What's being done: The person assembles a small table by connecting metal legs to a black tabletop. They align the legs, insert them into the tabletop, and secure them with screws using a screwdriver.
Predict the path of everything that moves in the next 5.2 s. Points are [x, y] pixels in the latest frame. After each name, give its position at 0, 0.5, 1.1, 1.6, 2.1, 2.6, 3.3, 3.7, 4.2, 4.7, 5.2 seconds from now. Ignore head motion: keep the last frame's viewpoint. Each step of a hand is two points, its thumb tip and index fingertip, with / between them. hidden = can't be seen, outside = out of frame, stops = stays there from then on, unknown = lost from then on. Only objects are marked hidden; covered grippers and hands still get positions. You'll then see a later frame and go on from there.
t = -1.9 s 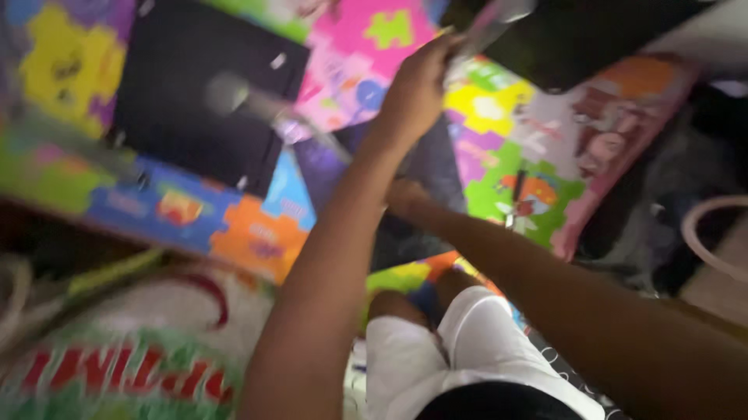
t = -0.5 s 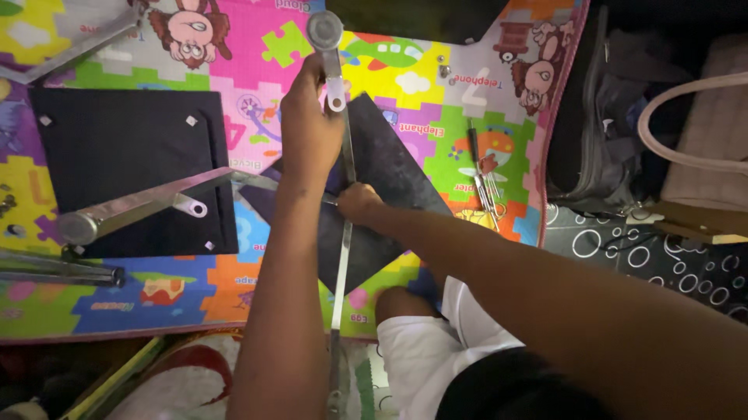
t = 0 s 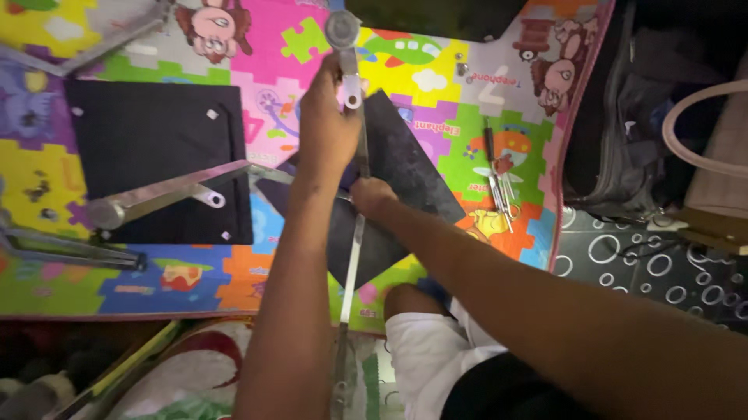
black tabletop with metal legs: [360, 192] [351, 204] [351, 204] [351, 204] [351, 204] [305, 378] [302, 345] [296, 382] [302, 371] [302, 350] [305, 355]
left hand: [358, 91]/[345, 57] [324, 330]/[299, 297] outside outside outside [122, 288]/[53, 248] [87, 296]/[76, 287] [117, 348]/[16, 324] outside outside outside
right hand: [358, 203]/[363, 201] [401, 221]/[404, 222] [414, 301]/[407, 282] [461, 376]/[452, 343] [440, 330]/[434, 295] [300, 180]/[274, 104] [363, 111]/[351, 109] [363, 146]/[342, 85] [483, 386]/[483, 330] [513, 351]/[496, 334] [476, 337]/[483, 299]

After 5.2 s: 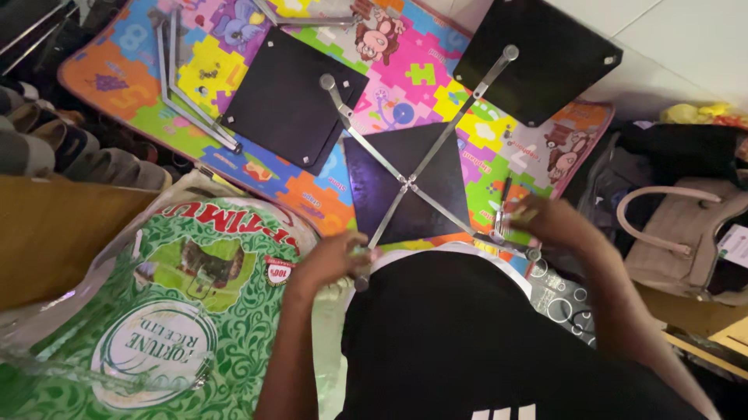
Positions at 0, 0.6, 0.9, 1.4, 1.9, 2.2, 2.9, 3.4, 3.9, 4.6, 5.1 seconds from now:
black tabletop with metal legs: [408, 183] [405, 162] [404, 156] [402, 157] [404, 148] [406, 146] [398, 136] [399, 137] [404, 132] [400, 128] [398, 129]
left hand: [375, 256]/[365, 241] [356, 176]/[345, 187] [359, 173]/[344, 178] [359, 172]/[351, 180] [357, 158]/[351, 163] [360, 154]/[356, 153] [380, 174]/[378, 183] [384, 184]/[382, 183] [383, 180]/[381, 181] [360, 89]/[346, 73] [352, 81]/[349, 75]
right hand: [505, 220]/[514, 210] [459, 161]/[463, 162] [449, 157]/[458, 157] [450, 155]/[457, 156] [453, 149]/[465, 150] [454, 147]/[465, 144] [411, 153]/[413, 150] [403, 152]/[406, 152] [400, 153]/[404, 150] [401, 148]/[403, 148] [400, 144]/[402, 146]

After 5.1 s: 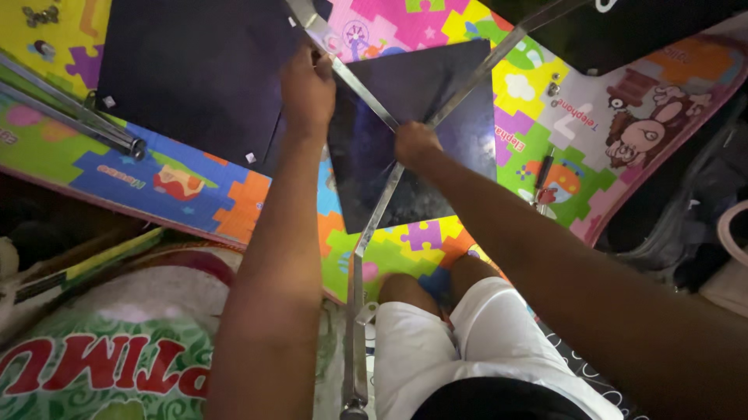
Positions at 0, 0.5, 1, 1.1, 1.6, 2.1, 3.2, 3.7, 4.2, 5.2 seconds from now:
black tabletop with metal legs: [411, 135] [414, 130] [412, 133] [410, 128] [412, 131] [418, 135] [416, 141] [410, 130] [408, 132] [388, 158]
left hand: [329, 55]/[322, 42] [323, 59]/[318, 49] [326, 61]/[320, 46] [325, 58]/[314, 41] [399, 116]/[384, 97] [551, 50]/outside [486, 78]/[472, 76] [431, 142]/[425, 142] [428, 150]/[428, 144] [479, 330]/[455, 295]
right hand: [403, 141]/[405, 141] [407, 145]/[410, 144] [401, 134]/[404, 141] [399, 131]/[402, 138] [431, 139]/[436, 139] [422, 133]/[421, 128] [427, 145]/[429, 138] [452, 190]/[458, 187] [454, 182]/[456, 174] [541, 218]/[516, 194]

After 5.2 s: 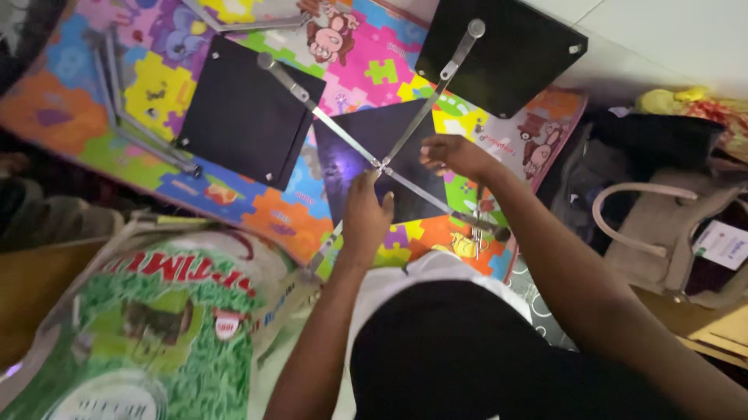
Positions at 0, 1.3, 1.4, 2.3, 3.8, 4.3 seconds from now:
folding screwdriver multi-tool: hidden hidden hidden [502, 229] [464, 141] [364, 202]
left hand: [389, 195]/[374, 172] [344, 200]/[324, 178] [348, 200]/[329, 177] [386, 213]/[369, 195] [403, 192]/[390, 168] [306, 202]/[313, 196]
right hand: [426, 150]/[422, 147] [454, 165]/[446, 158] [460, 166]/[452, 157] [511, 201]/[507, 202] [455, 145]/[449, 144] [377, 179]/[355, 188]

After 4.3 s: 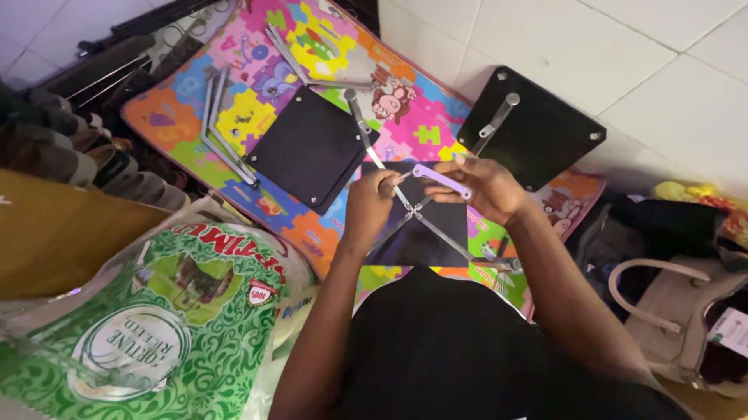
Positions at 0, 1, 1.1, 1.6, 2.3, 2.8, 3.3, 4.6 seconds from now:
black tabletop with metal legs: [414, 213] [414, 213] [414, 213] [414, 213] [427, 219] [429, 222] [427, 218] [416, 223]
folding screwdriver multi-tool: [441, 181] [436, 202] [438, 202] [424, 191] [409, 198] hidden hidden hidden
left hand: [394, 177]/[398, 175] [400, 195]/[390, 182] [391, 200]/[379, 187] [345, 154]/[325, 137] [337, 122]/[327, 111] [336, 123]/[328, 112] [343, 122]/[334, 108] [344, 122]/[337, 105]
right hand: [458, 159]/[437, 168] [427, 177]/[423, 198] [426, 179]/[426, 198] [409, 185]/[411, 191] [405, 201]/[405, 202] [404, 199]/[405, 200] [404, 196]/[401, 194] [395, 205]/[402, 202]

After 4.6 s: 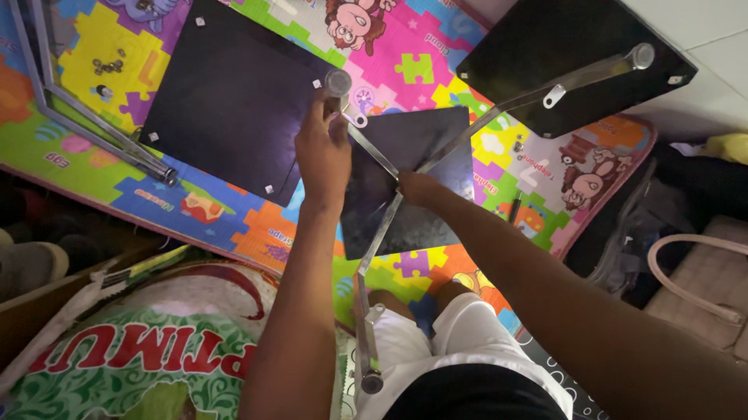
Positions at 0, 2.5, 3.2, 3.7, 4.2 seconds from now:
black tabletop with metal legs: [403, 182] [407, 172] [410, 184] [413, 170] [413, 183]
left hand: [343, 118]/[327, 87] [673, 70]/[706, 47] unknown
right hand: [397, 189]/[402, 182] [415, 193]/[416, 186] [409, 192]/[411, 184] [415, 179]/[419, 170] [408, 210]/[412, 206]

